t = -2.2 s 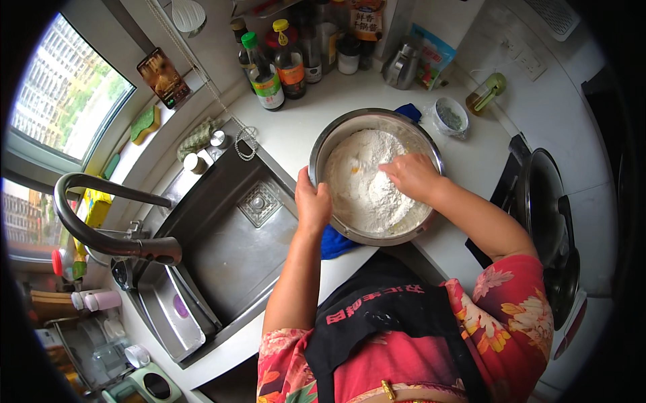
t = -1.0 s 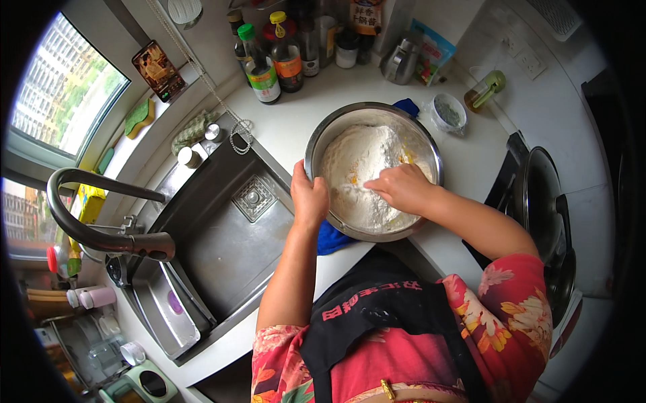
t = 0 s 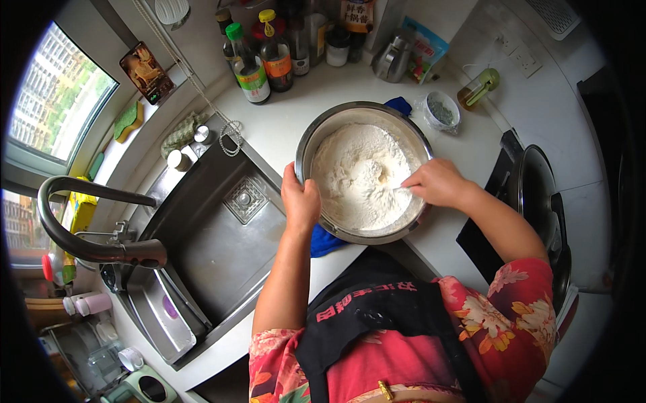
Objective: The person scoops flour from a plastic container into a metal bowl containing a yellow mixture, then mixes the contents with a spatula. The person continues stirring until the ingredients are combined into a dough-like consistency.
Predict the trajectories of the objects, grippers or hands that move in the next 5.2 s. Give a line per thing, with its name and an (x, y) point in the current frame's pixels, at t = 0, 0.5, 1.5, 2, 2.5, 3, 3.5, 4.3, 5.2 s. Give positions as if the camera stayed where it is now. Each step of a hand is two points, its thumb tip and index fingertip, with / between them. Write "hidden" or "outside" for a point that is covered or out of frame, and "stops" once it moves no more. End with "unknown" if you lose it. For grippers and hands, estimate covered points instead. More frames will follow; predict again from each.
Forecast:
small spatula with teal handle: (398, 188) (378, 182) (368, 193) (363, 148) (350, 170) (411, 189) (374, 155) (387, 197) (398, 204)
right hand: (411, 184)/(404, 184) (396, 181)/(389, 180) (386, 194)/(379, 193) (377, 154)/(368, 150) (365, 174)/(361, 172) (425, 188)/(419, 186) (390, 160)/(385, 154) (402, 197)/(393, 195) (412, 205)/(404, 204)

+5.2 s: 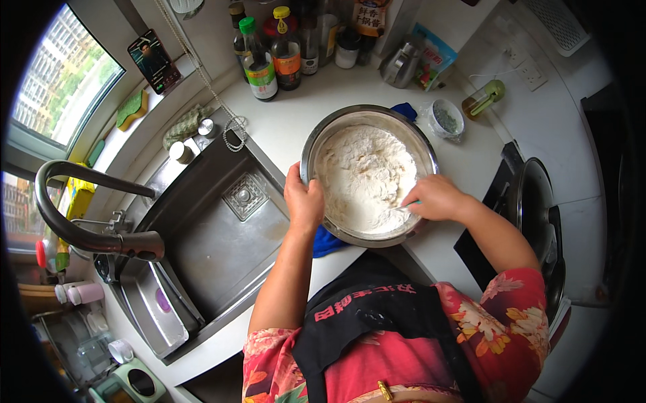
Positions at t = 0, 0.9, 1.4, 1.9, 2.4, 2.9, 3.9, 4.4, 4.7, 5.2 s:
small spatula with teal handle: (401, 207) (376, 170) (356, 184) (373, 148) (364, 199) (369, 161) (347, 183) (388, 152) (388, 170) (380, 167)
right hand: (414, 207)/(406, 206) (391, 174)/(383, 171) (368, 189)/(362, 187) (386, 152)/(383, 153) (380, 199)/(372, 196) (385, 168)/(380, 167) (366, 181)/(357, 183) (399, 160)/(395, 161) (403, 175)/(395, 172) (394, 172)/(385, 166)

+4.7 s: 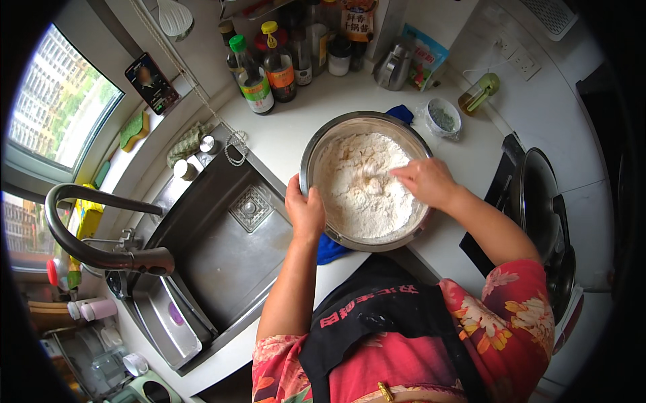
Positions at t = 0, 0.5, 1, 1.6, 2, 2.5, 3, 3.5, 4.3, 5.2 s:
small spatula with teal handle: (387, 174) (379, 172) (377, 160) (365, 192) (374, 162) (369, 189) (387, 195) (374, 168) (360, 177) hidden
left hand: (313, 187)/(306, 175) (313, 187)/(307, 176) (313, 187)/(308, 177) (313, 183)/(309, 177) (311, 183)/(307, 175) (311, 185)/(305, 175) (311, 185)/(305, 175) (309, 186)/(304, 176) (312, 165)/(309, 160) (305, 191)/(316, 186)
right hand: (402, 178)/(394, 175) (393, 175)/(384, 170) (388, 168)/(378, 163) (380, 195)/(372, 192) (388, 170)/(382, 165) (386, 191)/(378, 190) (404, 200)/(395, 198) (387, 171)/(379, 167) (377, 179)/(368, 176) (335, 169)/(332, 166)

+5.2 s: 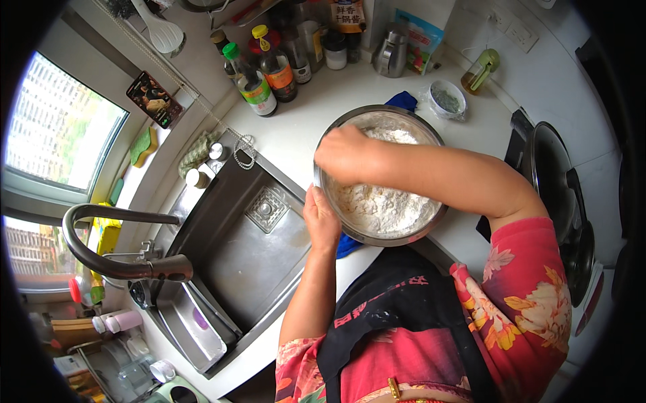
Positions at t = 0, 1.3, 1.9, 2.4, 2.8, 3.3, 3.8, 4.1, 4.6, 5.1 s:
small spatula with teal handle: hidden hidden (333, 178) (344, 139) (351, 136) (345, 188) (341, 185) (339, 183) (335, 179) (356, 146)
left hand: (315, 187)/(326, 181) (313, 186)/(327, 185) (310, 187)/(325, 188) (310, 186)/(325, 194) (311, 186)/(326, 195) (294, 170)/(312, 167) (310, 202)/(322, 212) (306, 195)/(318, 205) (301, 177)/(317, 182) (304, 157)/(320, 164)
right hand: (341, 162)/(339, 160) (345, 157)/(343, 155) (344, 163)/(341, 160) (354, 125)/(353, 128) (359, 128)/(361, 129) (357, 171)/(356, 170) (342, 165)/(344, 162) (340, 167)/(337, 162) (346, 156)/(345, 156) (362, 142)/(365, 139)

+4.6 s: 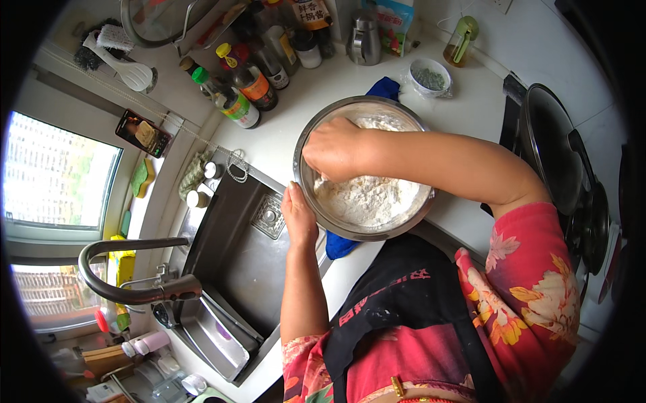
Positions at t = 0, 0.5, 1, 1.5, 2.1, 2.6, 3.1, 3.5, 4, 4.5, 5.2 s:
small spatula with teal handle: (320, 182) (339, 144) (329, 144) (330, 146) (339, 124) (343, 124) (342, 124) (360, 206) (393, 157) (382, 139) (388, 143)
left hand: (290, 184)/(308, 186) (291, 164)/(309, 167) (324, 211)/(310, 200) (308, 176)/(300, 162) (309, 175)/(302, 162) (310, 173)/(304, 160) (304, 170)/(303, 161) (303, 171)/(304, 162) (301, 173)/(303, 163) stops
right hand: (327, 157)/(326, 158) (344, 139)/(347, 135) (341, 139)/(346, 134) (343, 136)/(350, 130) (346, 119)/(357, 112) (349, 120)/(358, 112) (351, 120)/(358, 109) (362, 195)/(370, 187) (393, 152)/(405, 152) (389, 145)/(401, 146) (397, 147)/(408, 150)

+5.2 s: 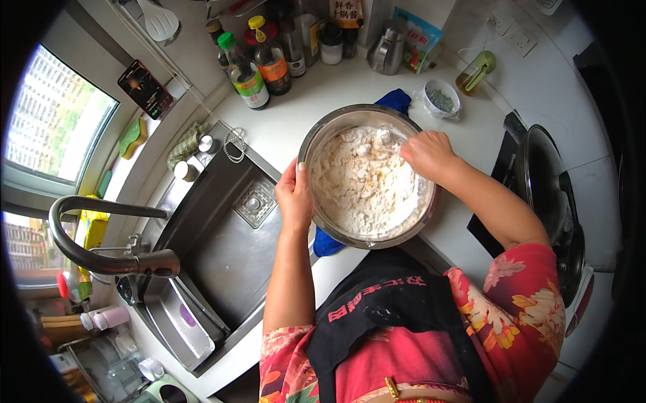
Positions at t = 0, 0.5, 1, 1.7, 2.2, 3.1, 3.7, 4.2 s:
small spatula with teal handle: (395, 151) (373, 155) (376, 162) (396, 186) (392, 169) (379, 188) (394, 177) (385, 154)
left hand: (302, 163)/(303, 156) (297, 166)/(301, 159) (186, 146)/(181, 145) (140, 121)/(128, 104) (139, 123)/(130, 105) (148, 122)/(134, 104) (140, 118)/(136, 97) (140, 114)/(132, 98)
right hand: (403, 156)/(412, 161) (387, 159)/(394, 164) (388, 165)/(395, 171) (410, 188)/(420, 195) (404, 172)/(411, 179) (397, 192)/(404, 194) (409, 176)/(415, 183) (397, 163)/(404, 166)

